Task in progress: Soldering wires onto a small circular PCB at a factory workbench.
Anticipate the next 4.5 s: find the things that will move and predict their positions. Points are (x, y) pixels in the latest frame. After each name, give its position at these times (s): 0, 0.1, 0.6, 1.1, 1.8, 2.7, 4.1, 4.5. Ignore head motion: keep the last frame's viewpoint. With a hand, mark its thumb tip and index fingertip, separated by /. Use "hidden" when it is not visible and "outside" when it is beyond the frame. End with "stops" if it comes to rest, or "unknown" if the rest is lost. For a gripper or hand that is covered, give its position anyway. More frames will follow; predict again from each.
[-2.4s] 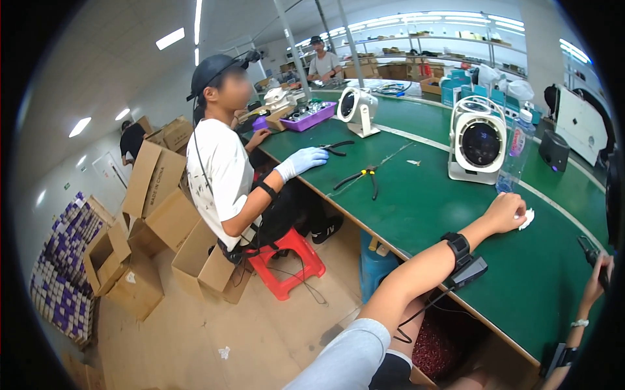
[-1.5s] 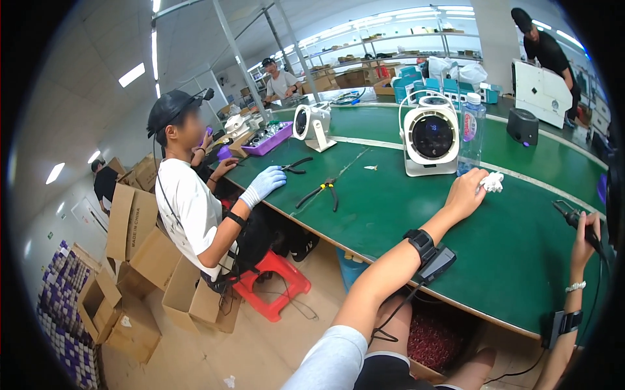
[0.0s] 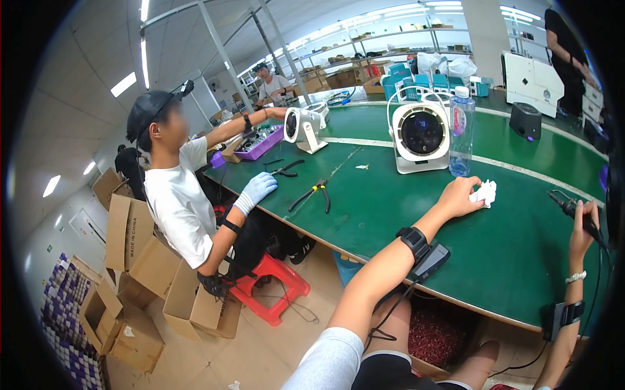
crumpled white tissue: (484, 193) (484, 193) (484, 184) (486, 193) (486, 182) (475, 184) (480, 196) (480, 197)
left hand: (482, 203)/(478, 186) (482, 203)/(478, 186) (482, 193)/(480, 179) (481, 199)/(480, 186) (482, 191)/(478, 179) (469, 191)/(468, 177) (474, 205)/(477, 189) (473, 206)/(477, 190)

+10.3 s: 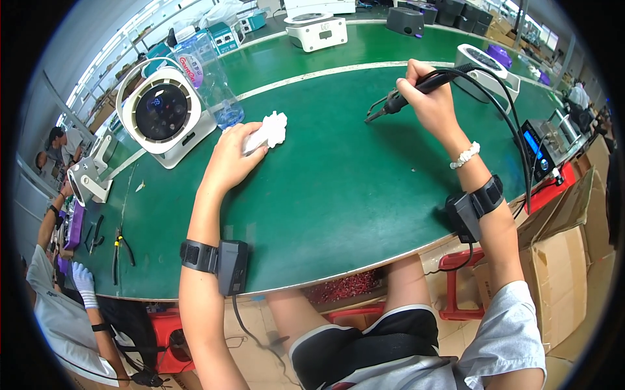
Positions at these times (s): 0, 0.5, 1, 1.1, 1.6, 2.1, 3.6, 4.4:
crumpled white tissue: (269, 132) (269, 131) (271, 131) (271, 132) (270, 131) (272, 130) (361, 115) (343, 101)
black soldering iron: (414, 92) (414, 91) (416, 91) (416, 91) (420, 88) (458, 71) (471, 69) (473, 70)
left hand: (264, 149)/(260, 128) (264, 149)/(260, 127) (265, 148)/(261, 127) (265, 148)/(261, 127) (264, 149)/(261, 127) (266, 143)/(262, 127) (351, 125)/(350, 115) (351, 124)/(327, 98)

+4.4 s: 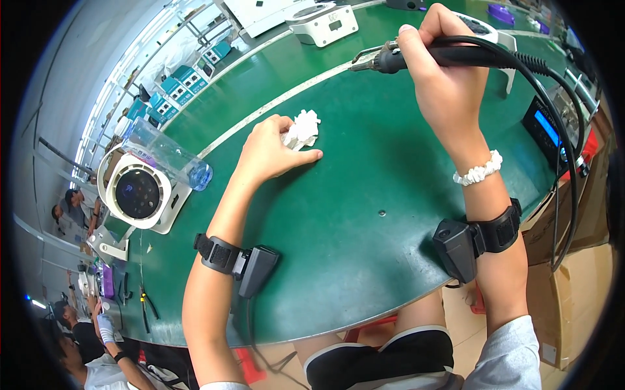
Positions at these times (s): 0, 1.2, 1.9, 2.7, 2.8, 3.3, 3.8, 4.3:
crumpled white tissue: (303, 130) (307, 140) (365, 193) (372, 192) (370, 191) (360, 185) stops
black soldering iron: (437, 56) (437, 62) (404, 61) (364, 81) (363, 82) hidden hidden hidden
left hand: (316, 156)/(288, 129) (312, 162)/(298, 144) (375, 207)/(359, 190) (372, 203)/(358, 190) (373, 205)/(358, 191) (366, 198)/(351, 188) (370, 207)/(352, 190) (373, 209)/(352, 194)
right hand: (407, 32)/(426, 54) (402, 30)/(424, 57) (399, 30)/(422, 53) (395, 35)/(413, 63) (395, 33)/(413, 61) (395, 31)/(411, 55) (395, 26)/(412, 52) (392, 24)/(413, 53)

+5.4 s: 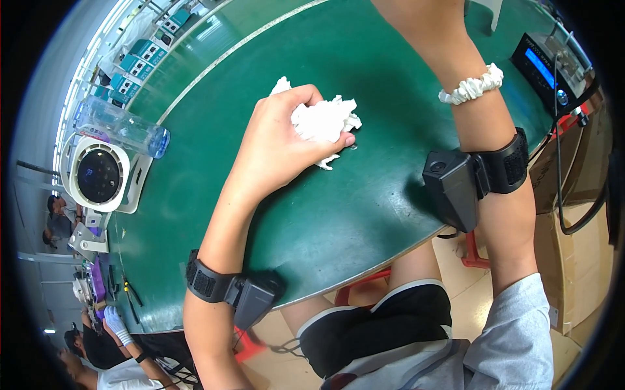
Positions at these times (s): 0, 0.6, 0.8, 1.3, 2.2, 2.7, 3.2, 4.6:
crumpled white tissue: (322, 119) (325, 114) (322, 119) (325, 118) (318, 118) (326, 117) (324, 120) (336, 137)
left hand: (350, 143)/(318, 126) (345, 134)/(319, 120) (344, 141)/(319, 124) (350, 138)/(322, 124) (343, 142)/(317, 128) (347, 140)/(323, 125) (352, 145)/(325, 125) (352, 154)/(345, 139)
right hand: outside outside outside outside (432, 117)/(434, 97) (475, 180)/(475, 148) (477, 176)/(477, 152) outside

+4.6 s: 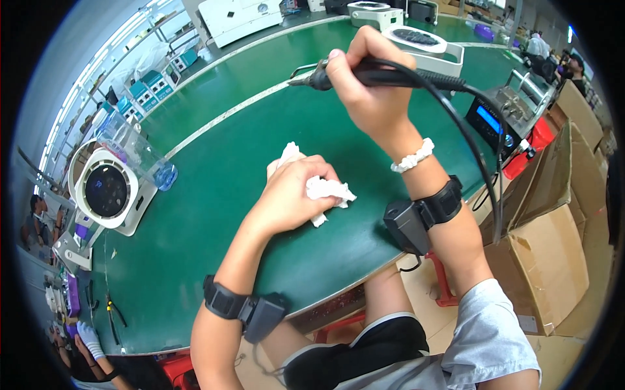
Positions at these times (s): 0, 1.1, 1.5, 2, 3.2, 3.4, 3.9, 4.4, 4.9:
crumpled white tissue: (324, 190) (332, 204) (342, 210) (341, 202) (368, 219) (357, 256) (349, 294) (333, 214) (350, 210)
black soldering iron: (366, 75) (357, 84) (358, 83) (360, 82) (366, 83) (359, 80) (378, 74) (369, 75) (370, 76)
left hand: (335, 203)/(330, 192) (336, 212)/(329, 201) (343, 214)/(335, 206) (334, 204)/(335, 195) (375, 239)/(378, 222) (354, 304)/(361, 284) (362, 316)/(370, 308) (342, 215)/(351, 206) (356, 208)/(354, 198)
right hand: (329, 52)/(356, 69) (333, 62)/(353, 76) (329, 60)/(350, 74) (331, 60)/(352, 75) (335, 61)/(355, 75) (336, 62)/(359, 75) (348, 55)/(368, 73) stops

